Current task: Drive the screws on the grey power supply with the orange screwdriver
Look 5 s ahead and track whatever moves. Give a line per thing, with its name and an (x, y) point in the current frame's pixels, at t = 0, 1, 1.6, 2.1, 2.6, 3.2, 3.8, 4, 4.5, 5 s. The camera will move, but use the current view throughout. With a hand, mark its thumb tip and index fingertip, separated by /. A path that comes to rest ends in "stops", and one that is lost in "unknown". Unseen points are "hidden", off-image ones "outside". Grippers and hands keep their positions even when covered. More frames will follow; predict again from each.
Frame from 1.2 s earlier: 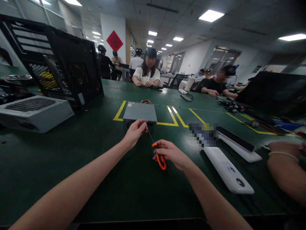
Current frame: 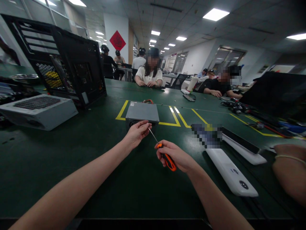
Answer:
left hand: (148, 125)/(147, 122) (150, 126)/(151, 123) (151, 128)/(152, 124) (150, 128)/(151, 125) (150, 129)/(153, 126) (151, 130)/(154, 127) (151, 130)/(154, 128) (150, 128)/(153, 128) stops
right hand: (158, 150)/(157, 148) (158, 149)/(155, 148) (157, 148)/(155, 147) (157, 148)/(156, 147) (159, 146)/(157, 145) (160, 144)/(158, 143) (158, 145)/(157, 144) (156, 147)/(155, 146) (156, 148)/(155, 147) (154, 149)/(154, 147)

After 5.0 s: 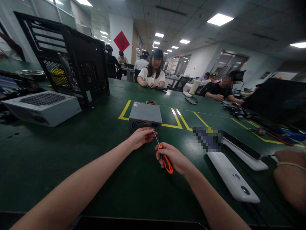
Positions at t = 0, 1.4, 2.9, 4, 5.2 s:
orange and black screwdriver: (162, 151) (165, 145) (162, 146) (166, 144) (167, 144)
left hand: (154, 131)/(155, 130) (154, 132)/(157, 130) (162, 134)/(166, 133) (150, 131)/(155, 126) (152, 135)/(159, 128)
right hand: (157, 150)/(157, 148) (163, 141)/(161, 140) (155, 152)/(160, 142) (158, 149)/(159, 150) (161, 147)/(162, 143)

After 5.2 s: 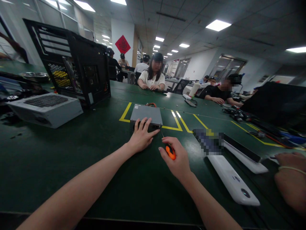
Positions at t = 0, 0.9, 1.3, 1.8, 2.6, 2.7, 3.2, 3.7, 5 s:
right hand: (162, 149)/(162, 145) (163, 147)/(164, 148) (163, 147)/(164, 148) (165, 146)/(167, 141) (165, 146)/(167, 141) (164, 147)/(165, 145) (166, 147)/(163, 148) (168, 148)/(165, 149) (170, 137)/(166, 140)

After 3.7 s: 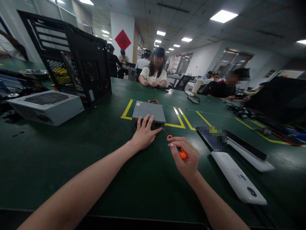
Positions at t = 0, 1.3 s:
left hand: (155, 135)/(162, 128) (150, 130)/(154, 129)
right hand: (173, 146)/(169, 147) (174, 135)/(169, 138)

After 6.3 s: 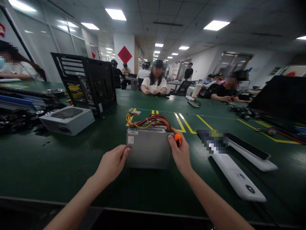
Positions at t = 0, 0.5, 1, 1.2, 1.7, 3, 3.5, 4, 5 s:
orange and black screwdriver: (177, 140) (170, 130) (173, 142) (173, 145) (169, 138) (171, 139) (170, 139) (170, 141) (182, 142)
grey power supply with coloured cables: (149, 146) (150, 135) (153, 132) (153, 132) (151, 127) (151, 126) (151, 126) (151, 125) (151, 124)
left hand: (129, 149)/(127, 157) (137, 125)/(136, 132) (138, 124)/(138, 130) (139, 127)/(140, 130) (132, 124)/(134, 124) (151, 151)/(155, 143) (151, 144)/(154, 144) (140, 131)/(141, 126) (149, 145)/(150, 145)
right hand: (170, 137)/(170, 130) (164, 125)/(164, 128) (166, 126)/(166, 129) (165, 130)/(165, 132) (166, 125)/(169, 128) (165, 130)/(168, 128) (164, 128)/(167, 128) (164, 128)/(167, 131) (179, 135)/(180, 143)

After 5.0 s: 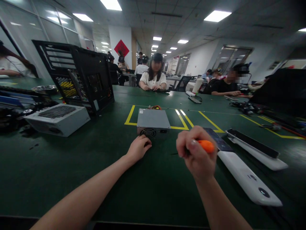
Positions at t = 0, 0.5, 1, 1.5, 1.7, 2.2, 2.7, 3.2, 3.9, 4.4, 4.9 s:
orange and black screwdriver: (195, 148) (182, 142) (175, 147) (173, 147) (168, 154) (156, 170) (155, 164) (154, 164) (155, 167) (160, 179) (161, 175)
left hand: (150, 145)/(151, 145) (153, 145)/(153, 143) (154, 146)/(154, 144) (154, 146)/(153, 144) (153, 146)/(153, 145) (149, 142)/(151, 141) (147, 138)/(148, 137) (147, 134)/(150, 140) (145, 134)/(148, 139) (150, 142)/(156, 138) (153, 144)/(154, 143)
right hand: (192, 138)/(192, 148) (188, 130)/(180, 140) (178, 136)/(173, 145) (172, 139)/(170, 147) (161, 148)/(163, 153) (148, 173)/(149, 166) (149, 174)/(149, 162) (149, 177)/(148, 165) (150, 181)/(148, 169) (156, 191)/(152, 182) (159, 182)/(156, 176)

